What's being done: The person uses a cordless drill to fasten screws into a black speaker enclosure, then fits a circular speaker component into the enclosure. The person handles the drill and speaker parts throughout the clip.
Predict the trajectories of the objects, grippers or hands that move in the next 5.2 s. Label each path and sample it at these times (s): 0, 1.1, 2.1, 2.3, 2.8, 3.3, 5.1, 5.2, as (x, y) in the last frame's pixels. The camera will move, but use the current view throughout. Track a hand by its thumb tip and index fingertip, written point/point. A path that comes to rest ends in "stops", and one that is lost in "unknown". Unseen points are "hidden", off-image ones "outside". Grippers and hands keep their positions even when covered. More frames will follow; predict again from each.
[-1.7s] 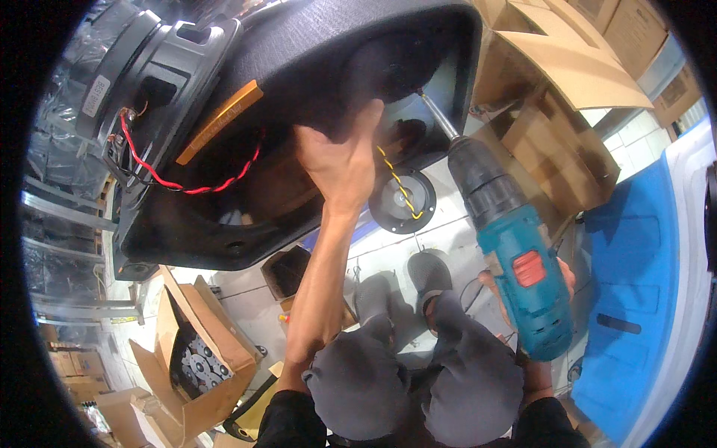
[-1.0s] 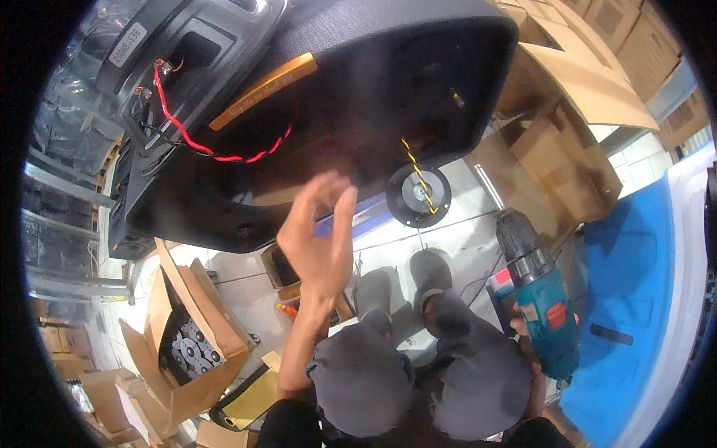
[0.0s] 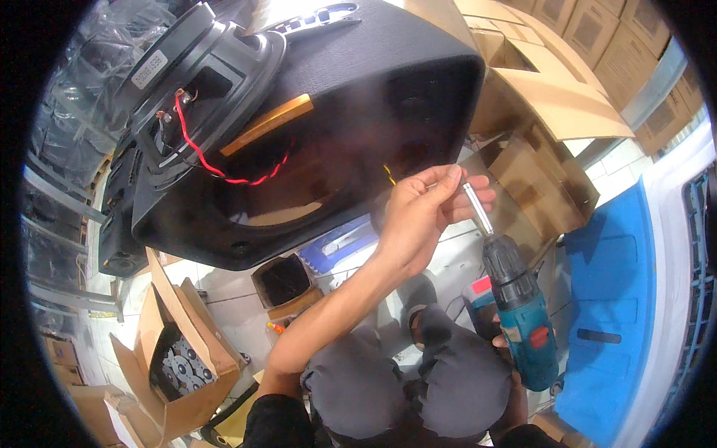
teal and black cordless drill: (519, 308) (522, 305) (502, 321) (480, 347) (478, 348) (491, 344) (496, 273) (496, 271)
round black speaker component: (412, 112) (412, 112) hidden hidden hidden hidden (386, 112) (386, 112)
screwdriver bit with yellow band: (463, 179) (457, 183) (437, 191) (414, 193) (422, 203) (426, 208) (420, 138) (420, 138)
left hand: (455, 166)/(469, 178) (448, 177)/(461, 184) (434, 185)/(453, 186) (433, 192)/(446, 193) (441, 198)/(452, 202) (443, 203)/(454, 205) (383, 142)/(350, 132) (387, 140)/(354, 130)
right hand: (479, 342)/(502, 325) (480, 339)/(508, 313) (466, 338)/(491, 314) (472, 314)/(484, 313) (467, 319)/(480, 318) (475, 348)/(490, 344) (486, 296)/(515, 255) (483, 295)/(514, 251)

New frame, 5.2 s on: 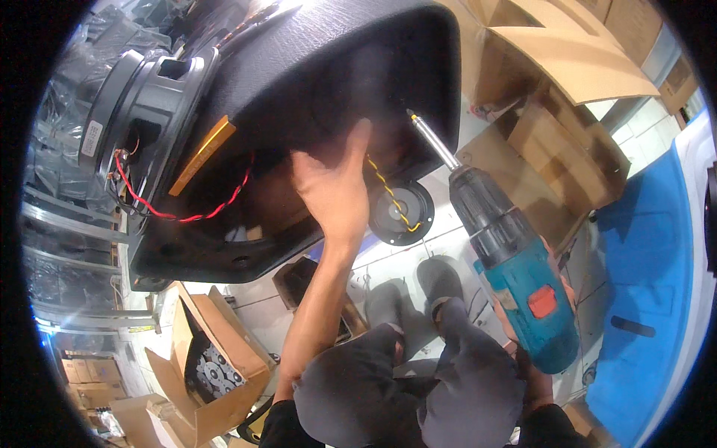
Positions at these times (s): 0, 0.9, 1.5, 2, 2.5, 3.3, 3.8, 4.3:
teal and black cordless drill: (514, 264) (505, 249) (507, 247) (513, 249) (531, 320) (537, 313) (549, 306) (545, 308)
round black speaker component: (358, 95) (364, 89) (369, 84) (367, 85) (373, 87) (381, 92) stops
screwdriver bit with yellow band: (412, 116) (413, 104) (418, 102) (419, 110) (408, 182) (412, 195) (421, 191) (427, 191)
small black screw: hidden hidden hidden hidden (372, 160) (382, 192) (386, 191) (392, 193)
left hand: (366, 127)/(331, 122) (369, 122)/(341, 122) (370, 119)/(338, 116) (370, 122)/(342, 126) (383, 165)/(408, 173) (365, 182)/(387, 193) (370, 182)/(391, 189) (378, 190)/(396, 187)
right hand: (501, 292)/(535, 241) (499, 267)/(525, 214) (508, 269)/(523, 218) (489, 276)/(533, 221) (525, 311)/(547, 285) (526, 316)/(539, 283) (524, 312)/(531, 288) (531, 314)/(550, 290)

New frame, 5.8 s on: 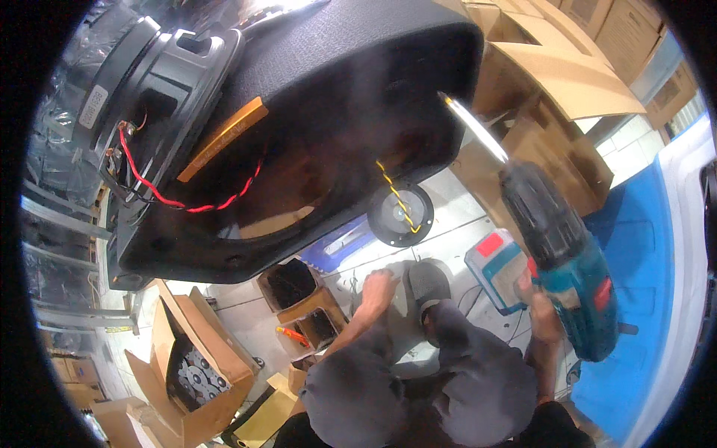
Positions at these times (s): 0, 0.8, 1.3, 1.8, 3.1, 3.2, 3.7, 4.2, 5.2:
teal and black cordless drill: (562, 261) (548, 220) (558, 219) (552, 225) (563, 274) (568, 280) (483, 228) (472, 222) (471, 238)
screwdriver bit with yellow band: (447, 100) (423, 70) (424, 68) (426, 68) (469, 111) (499, 130) (453, 174) (453, 157) hidden
small black screw: (440, 94) (416, 64) (418, 62) (420, 62) (458, 98) (490, 118) hidden hidden hidden
left hand: (396, 280)/(390, 276) (347, 176)/(321, 166) (372, 120)/(349, 121) (373, 120)/(352, 119) (367, 117)/(340, 117) (368, 117)/(342, 115) (364, 116)/(337, 115) (366, 120)/(340, 114) (376, 118)/(353, 127)
right hand: (526, 294)/(529, 270) (517, 251)/(527, 223) (536, 255)/(564, 222) (500, 275)/(515, 241) (518, 302)/(530, 278) (530, 296)/(539, 279) (469, 244)/(473, 237) (461, 237)/(482, 215) (486, 186)/(502, 159)

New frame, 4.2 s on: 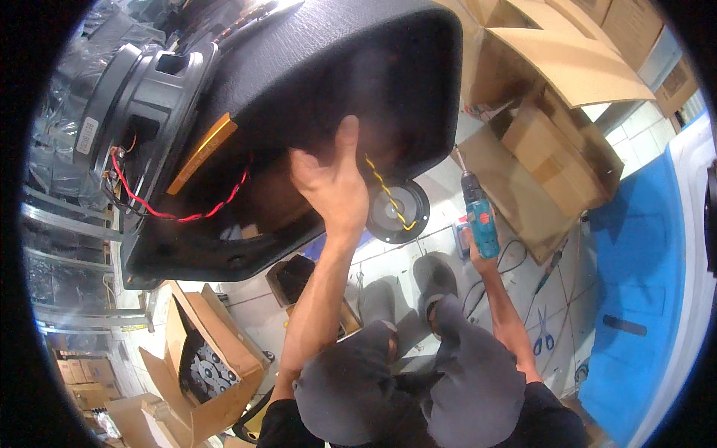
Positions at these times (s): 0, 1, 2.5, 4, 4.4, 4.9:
teal and black cordless drill: (477, 215) (471, 237) stops
round black speaker component: (361, 90) (373, 92) (403, 106) (398, 107) (401, 109) (396, 105)
left hand: (352, 119)/(328, 114) (361, 116)/(342, 125) (382, 140)/(357, 146) (376, 126)/(346, 122) (378, 130)/(344, 120) (375, 124)/(345, 121)
right hand: (467, 231)/(488, 207) (482, 182)/(498, 153) (404, 119)/(412, 62) (402, 95)/(416, 63) (414, 90)/(420, 67) (405, 77)/(420, 58)

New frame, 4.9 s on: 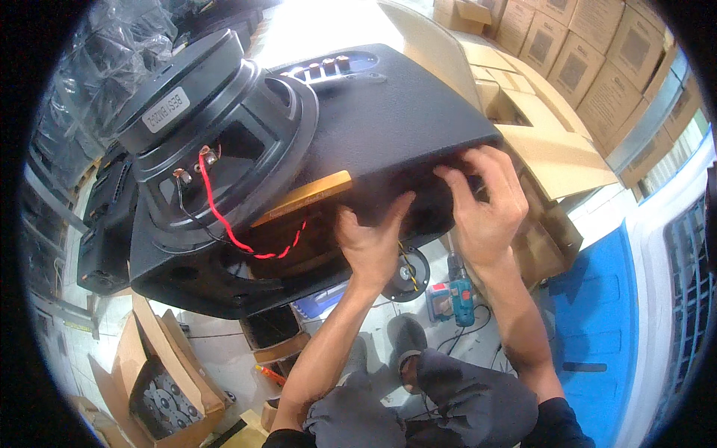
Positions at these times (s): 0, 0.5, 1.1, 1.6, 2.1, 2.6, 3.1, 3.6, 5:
round black speaker component: (431, 188) (426, 189) (413, 183) (411, 179) (410, 177) (413, 171) (412, 170) (410, 169) (416, 166)
left hand: (406, 199)/(379, 190) (401, 194)/(372, 183) (397, 187)/(368, 177) (394, 184)/(371, 179) (393, 182)/(368, 192) (394, 181)/(367, 180) (396, 180)/(366, 168) (394, 179)/(363, 167) (394, 180)/(370, 161)
right hand: (446, 169)/(464, 158) (436, 173)/(464, 157) (419, 210)/(435, 170) (404, 212)/(424, 165) (447, 198)/(516, 166) (431, 166)/(453, 148) (434, 164)/(452, 147) (439, 165)/(452, 146) (442, 163)/(459, 142)

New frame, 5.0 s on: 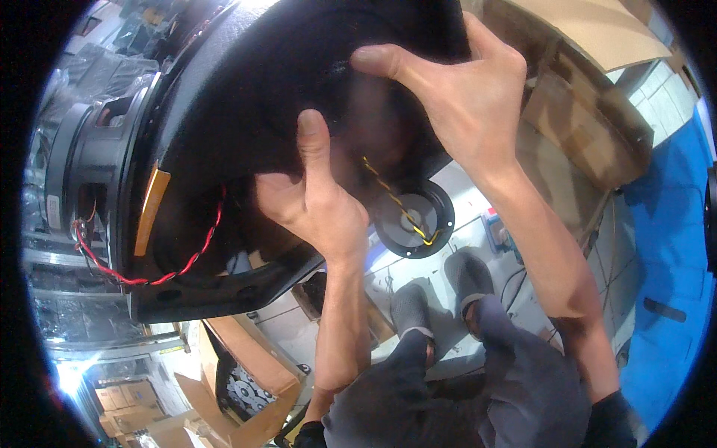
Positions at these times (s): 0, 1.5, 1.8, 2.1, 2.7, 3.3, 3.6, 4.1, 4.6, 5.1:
teal and black cordless drill: (499, 230) (499, 230) (499, 230) (499, 230) (499, 230) (499, 230) (499, 230) (499, 230) (513, 221) (521, 214)
round black speaker component: (336, 76) (355, 84) (349, 78) (352, 74) (346, 77) (345, 75) (345, 75) (344, 73) (343, 70) (329, 76)
left hand: (312, 112)/(286, 99) (342, 118)/(320, 117) (348, 110)/(326, 113) (341, 110)/(318, 108) (343, 106)/(322, 111) (349, 104)/(335, 122) (358, 105)/(326, 115) (355, 112)/(324, 112) (341, 110)/(306, 108) (330, 114)/(292, 108)
right hand: (360, 52)/(391, 9) (377, 55)/(402, 29) (377, 53)/(401, 26) (452, 68)/(469, 42) (484, 291)/(479, 288) (459, 286)/(459, 281) (439, 278)/(441, 276) (505, 270)/(519, 260) (491, 231)/(507, 213) (495, 230)/(498, 218)

